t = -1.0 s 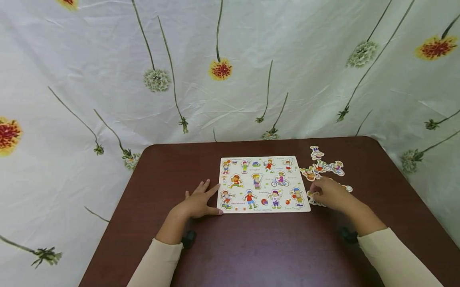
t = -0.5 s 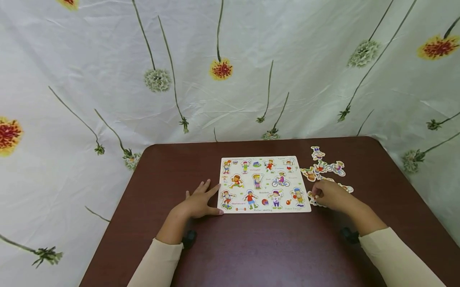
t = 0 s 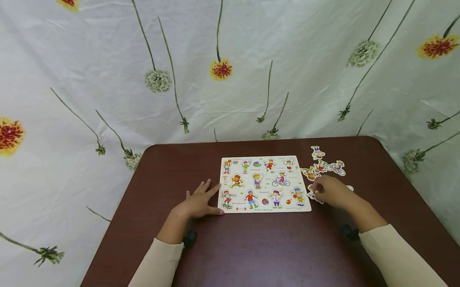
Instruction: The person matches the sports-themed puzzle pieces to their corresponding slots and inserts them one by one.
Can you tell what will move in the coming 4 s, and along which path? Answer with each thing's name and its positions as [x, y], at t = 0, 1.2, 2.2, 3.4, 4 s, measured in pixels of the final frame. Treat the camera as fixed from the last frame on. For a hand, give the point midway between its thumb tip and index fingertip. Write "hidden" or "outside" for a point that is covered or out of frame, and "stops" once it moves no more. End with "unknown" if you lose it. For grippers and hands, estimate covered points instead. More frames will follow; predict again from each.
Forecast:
soccer player puzzle piece: [314, 194] [282, 170] [270, 165] stops
right hand: [305, 193] [276, 167] [264, 163] [261, 160] [276, 146]

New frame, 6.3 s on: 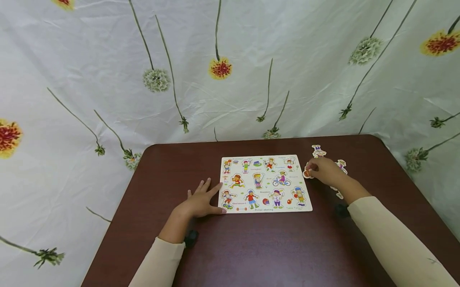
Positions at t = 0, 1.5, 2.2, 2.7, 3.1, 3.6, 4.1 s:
orange runner puzzle piece: [308, 171] [273, 170] [249, 173] [238, 179] [235, 182] stops
right hand: [298, 171] [262, 173] [237, 177] [229, 179] stops

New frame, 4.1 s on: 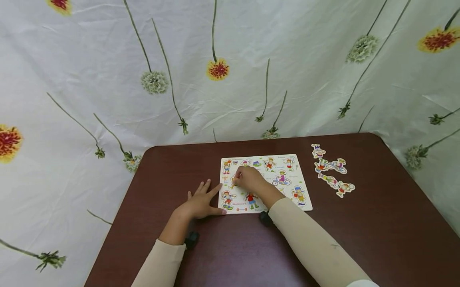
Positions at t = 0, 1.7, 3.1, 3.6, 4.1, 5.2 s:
green-shirted athlete puzzle piece: [328, 180] [328, 180] [328, 180] [325, 178] [325, 178] [311, 168]
right hand: [226, 180] [274, 160] [319, 177] [319, 178] [318, 178] [300, 169]

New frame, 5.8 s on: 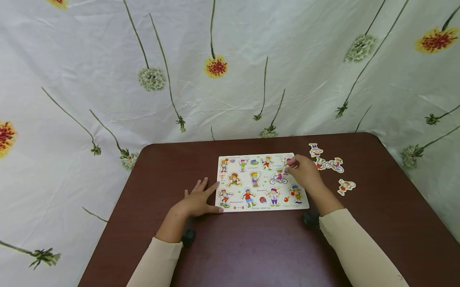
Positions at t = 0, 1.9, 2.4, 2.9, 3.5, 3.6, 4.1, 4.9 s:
green-shirted athlete puzzle piece: [288, 164] [243, 164] stops
right hand: [278, 166] [233, 164] [233, 165] [233, 161] [239, 151] [243, 149] [259, 144] [293, 142]

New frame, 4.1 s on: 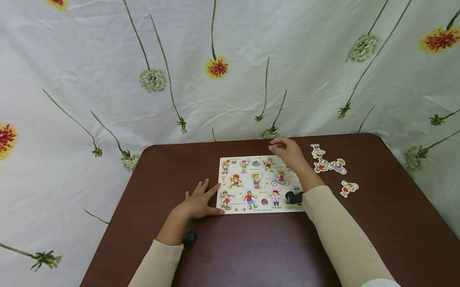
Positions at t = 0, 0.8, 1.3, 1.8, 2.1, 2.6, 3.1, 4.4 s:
baseball player puzzle piece: [318, 151] [318, 151] [318, 151] [315, 151] [315, 152] [310, 148] [305, 149] [278, 187]
right hand: [261, 145] [295, 143] [307, 147] [307, 150] [307, 151] [303, 147] [298, 152] [270, 187]

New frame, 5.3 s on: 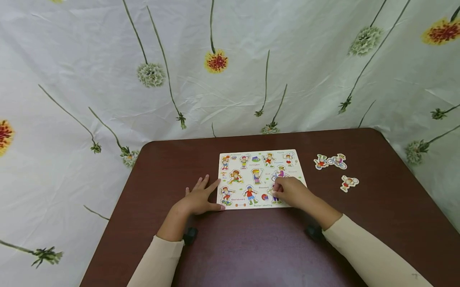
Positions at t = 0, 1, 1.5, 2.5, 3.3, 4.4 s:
right hand: [265, 193] [270, 180] [284, 166] [310, 154] [311, 162] [302, 165]

